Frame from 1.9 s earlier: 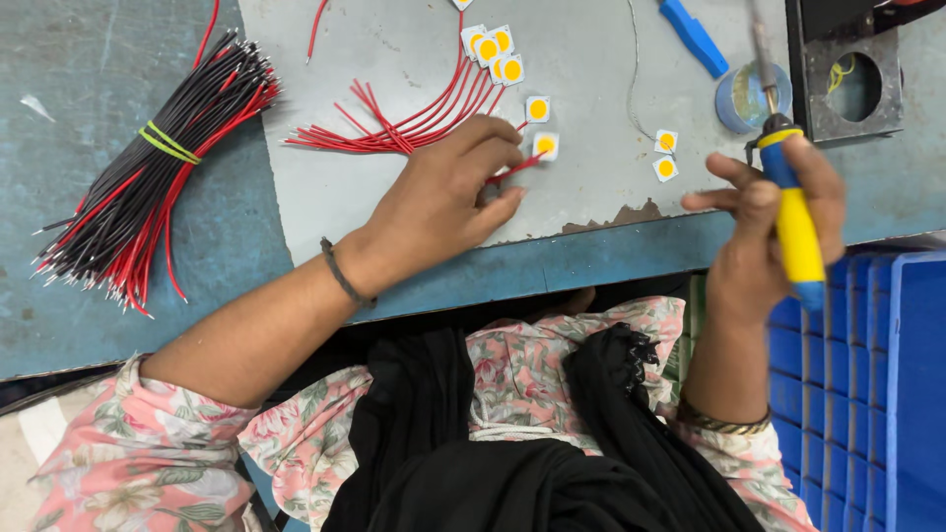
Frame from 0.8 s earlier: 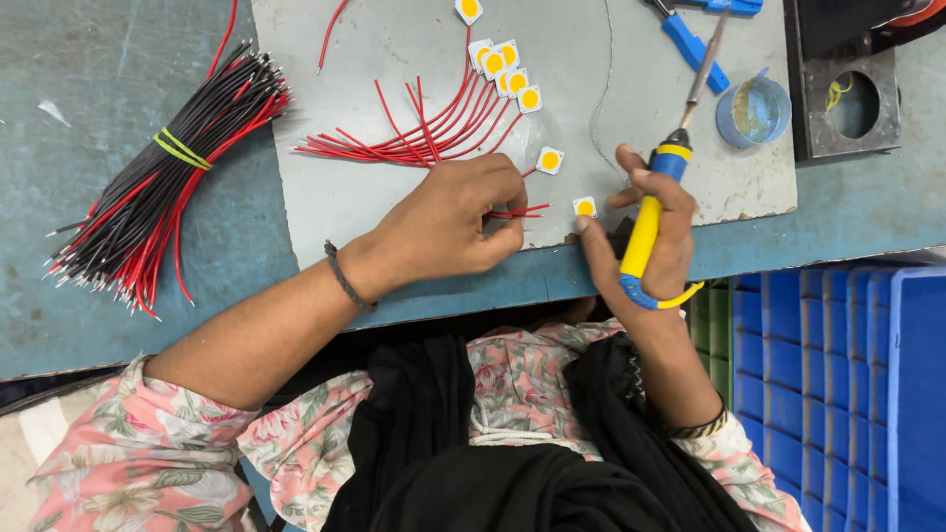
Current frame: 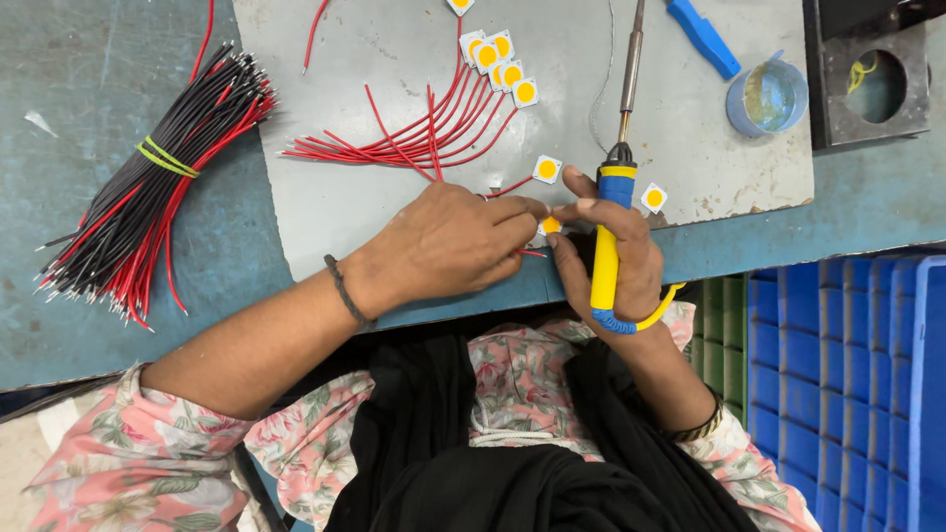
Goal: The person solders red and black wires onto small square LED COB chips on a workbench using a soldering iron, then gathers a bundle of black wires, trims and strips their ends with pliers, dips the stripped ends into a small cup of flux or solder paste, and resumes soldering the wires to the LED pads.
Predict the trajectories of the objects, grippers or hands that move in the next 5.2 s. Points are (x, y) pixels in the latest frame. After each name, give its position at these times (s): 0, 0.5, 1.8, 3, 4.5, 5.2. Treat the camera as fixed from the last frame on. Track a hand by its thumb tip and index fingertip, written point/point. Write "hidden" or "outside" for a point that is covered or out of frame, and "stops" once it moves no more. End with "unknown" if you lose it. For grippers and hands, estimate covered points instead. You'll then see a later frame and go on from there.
yellow and blue soldering iron: (613, 199) (727, 201) (708, 276) (691, 301) (613, 236) (556, 233)
square LED chip: (550, 225) (569, 199) (548, 227) (540, 233) (510, 175) (514, 169)
square LED chip: (653, 198) (653, 198) (653, 198) (653, 198) (653, 198) (511, 245)
left hand: (514, 252)/(515, 231) (544, 211)/(552, 191) (514, 247)/(515, 237) (516, 257)/(515, 244) (472, 204)/(475, 194) (479, 266)/(478, 250)
right hand: (555, 231)/(589, 207) (727, 219)/(745, 175) (712, 264)/(720, 255) (677, 284)/(691, 278) (563, 253)/(585, 243) (511, 254)/(528, 235)

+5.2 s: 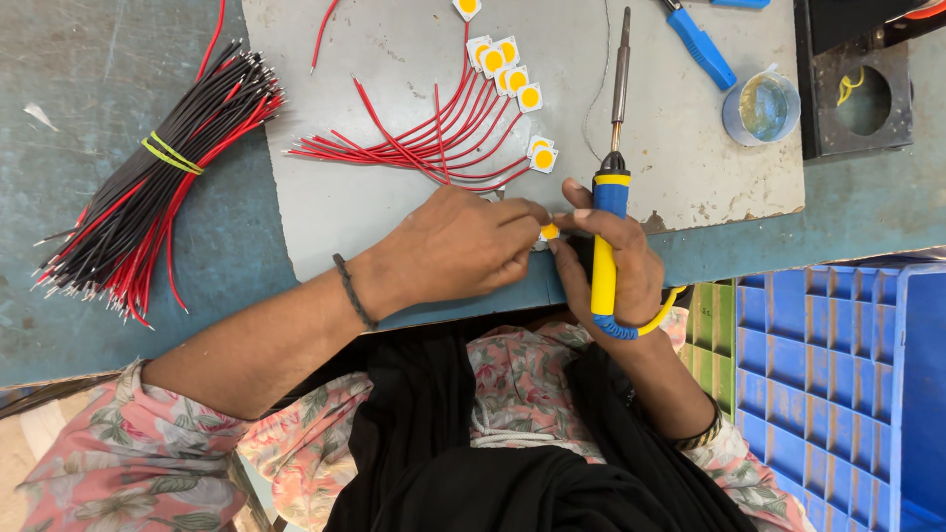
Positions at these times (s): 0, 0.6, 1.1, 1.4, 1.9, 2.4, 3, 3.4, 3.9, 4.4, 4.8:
yellow and blue soldering iron: (609, 214) (730, 247) (736, 293) (730, 291) (737, 286) (725, 284) (750, 296) (738, 294) (889, 295) (915, 283) (924, 300)
square LED chip: (548, 232) (552, 230) (555, 228) (556, 228) (555, 223) (555, 224) (556, 227) (556, 228) (574, 169) (609, 159) hidden
bunch of LED chips with red wires: (451, 118) (451, 118) (451, 118) (451, 118) (451, 118) (451, 118) (451, 118) (451, 118) (451, 118) (505, 138) (519, 99)
left hand: (524, 251)/(523, 235) (525, 245)/(528, 228) (529, 247)/(530, 231) (528, 249)/(529, 233) (527, 248)/(527, 230) (527, 246)/(527, 232) (528, 249)/(522, 235) (528, 249)/(524, 238) (520, 208)/(523, 196) (567, 228)/(535, 152) (536, 128)/(530, 131)
right hand: (555, 240)/(583, 215) (735, 278)/(757, 230) (747, 285)/(754, 274) (735, 281)/(745, 267) (744, 273)/(751, 262) (726, 273)/(733, 261) (758, 286)/(762, 275) (740, 282)/(745, 273) (919, 303)/(903, 293) (934, 290)/(927, 285) outside

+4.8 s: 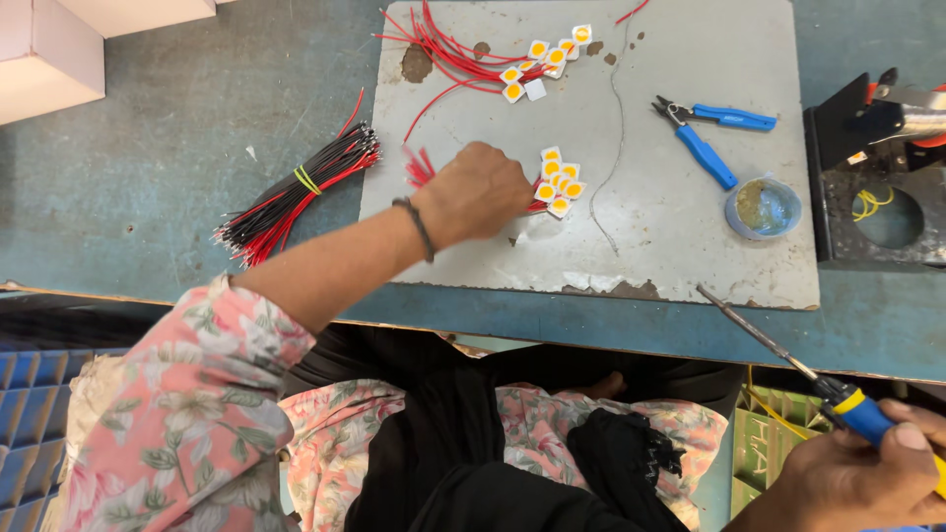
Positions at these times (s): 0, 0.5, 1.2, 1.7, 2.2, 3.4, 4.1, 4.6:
yellow and blue soldering iron: (872, 421) (899, 446) (910, 446) (909, 451) (910, 434) (908, 441) (927, 460) (920, 447)
blue-handled cutting pliers: (701, 127) (701, 127) (701, 127) (702, 128) (729, 119) stops
bunch of LED chips with red wires: (529, 189) (535, 122) (489, 68) (489, 68) (489, 68) (491, 80) (577, 162) (576, 165)
bunch of LED chips with red wires: (488, 68) (488, 68) (488, 68) (488, 68) (488, 68) (488, 84) (574, 163) (575, 166)
thin strand of solder wire: (619, 145) (619, 145) (638, 139) (660, 138) (702, 134) stops
left hand: (505, 201)/(501, 204) (515, 137)/(509, 129) (614, 215)/(629, 202) (702, 206)/(729, 200) (591, 153)/(590, 130) (484, 108)/(477, 69) (539, 177)/(525, 165) (563, 222)/(545, 216)
right hand: (902, 437)/(905, 433) (934, 471)/(922, 462) outside/(928, 462) (945, 469)/(940, 470) outside/(940, 455) outside/(924, 452) outside/(941, 469) outside/(937, 456)

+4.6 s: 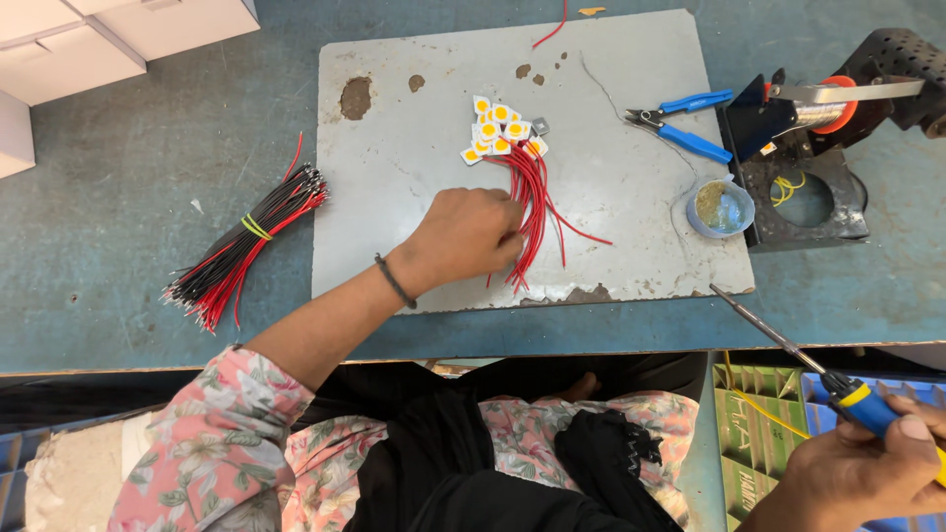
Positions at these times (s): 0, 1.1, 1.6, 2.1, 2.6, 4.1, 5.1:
yellow and blue soldering iron: (875, 414) outside outside hidden hidden hidden hidden
banded bundle of red and black wires: (253, 231) (253, 231) (253, 231) (252, 229) (358, 333) (362, 352) (360, 344)
bunch of LED chips with red wires: (522, 180) (514, 218) (490, 207) stops
bunch of LED chips with red wires: (522, 180) (514, 218) (490, 207) stops
left hand: (515, 237)/(497, 234) (480, 237)/(484, 211) (243, 304)/(214, 278) (280, 214)/(235, 180) (253, 292)/(320, 288) (284, 310)/(349, 317) (290, 306)/(345, 323)
right hand: (915, 427)/(891, 420) outside outside (770, 274)/(758, 264) (428, 301)/(420, 280) (318, 329)/(333, 299) (316, 319)/(332, 293)

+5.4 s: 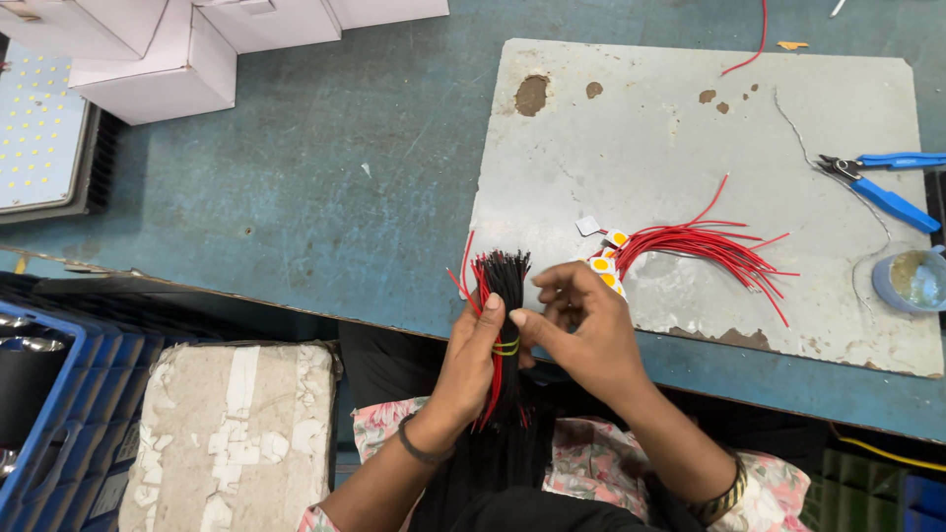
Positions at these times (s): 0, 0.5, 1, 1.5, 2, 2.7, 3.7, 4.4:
banded bundle of red and black wires: (503, 343) (509, 334) (515, 339) (517, 345) (506, 341) (503, 343) (345, 255) (399, 231)
small bunch of black wires: hidden hidden hidden (546, 291) (546, 284) (546, 288) (906, 307) (745, 322)
left hand: (491, 298)/(520, 305) (496, 303)/(527, 307) (508, 312)/(534, 310) (525, 315)/(520, 284) (518, 315)/(515, 300) (515, 303)/(514, 294) (440, 244)/(410, 212) (713, 350)/(721, 340)
right hand: (519, 316)/(535, 288) (517, 309)/(525, 281) (526, 306)/(534, 289) (538, 306)/(541, 304) (541, 295)/(531, 283) (546, 289)/(531, 292) outside (780, 332)/(751, 300)

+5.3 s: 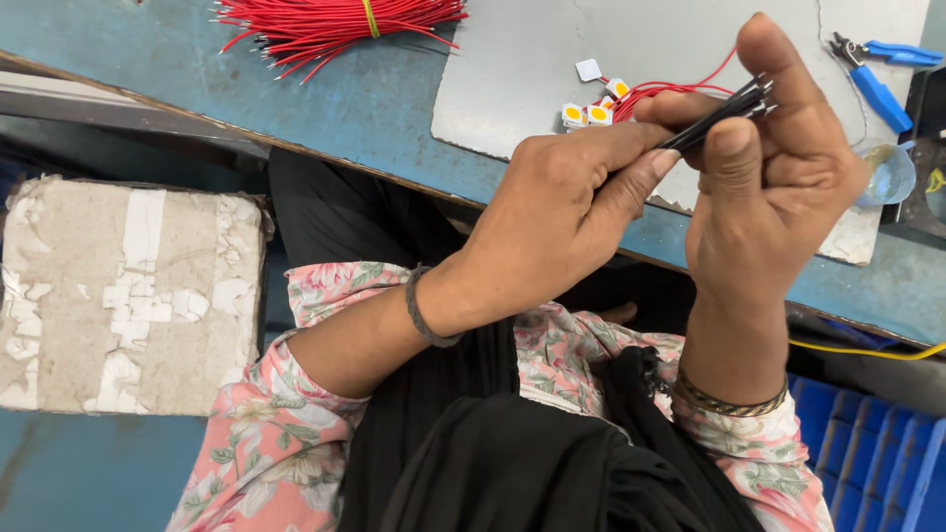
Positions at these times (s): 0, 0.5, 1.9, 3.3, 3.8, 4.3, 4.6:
small bunch of black wires: (707, 126) (673, 162) (588, 160) (590, 169) (579, 178) (554, 185) (548, 174)
blue-handled cutting pliers: (875, 66) (875, 66) (875, 66) (875, 66) (875, 66) (846, 46) (843, 28)
left hand: (671, 157)/(665, 163) (667, 181)/(661, 192) (585, 175)/(600, 171) (581, 184)/(591, 205) (580, 185)/(584, 189) (548, 193)/(557, 208) (540, 181)/(550, 195)
right hand: (731, 130)/(751, 59) (695, 146)/(695, 103) (600, 169)/(596, 172) (597, 175)/(602, 142) (594, 168)/(589, 148) (852, 54)/(857, 13) (809, 18)/outside

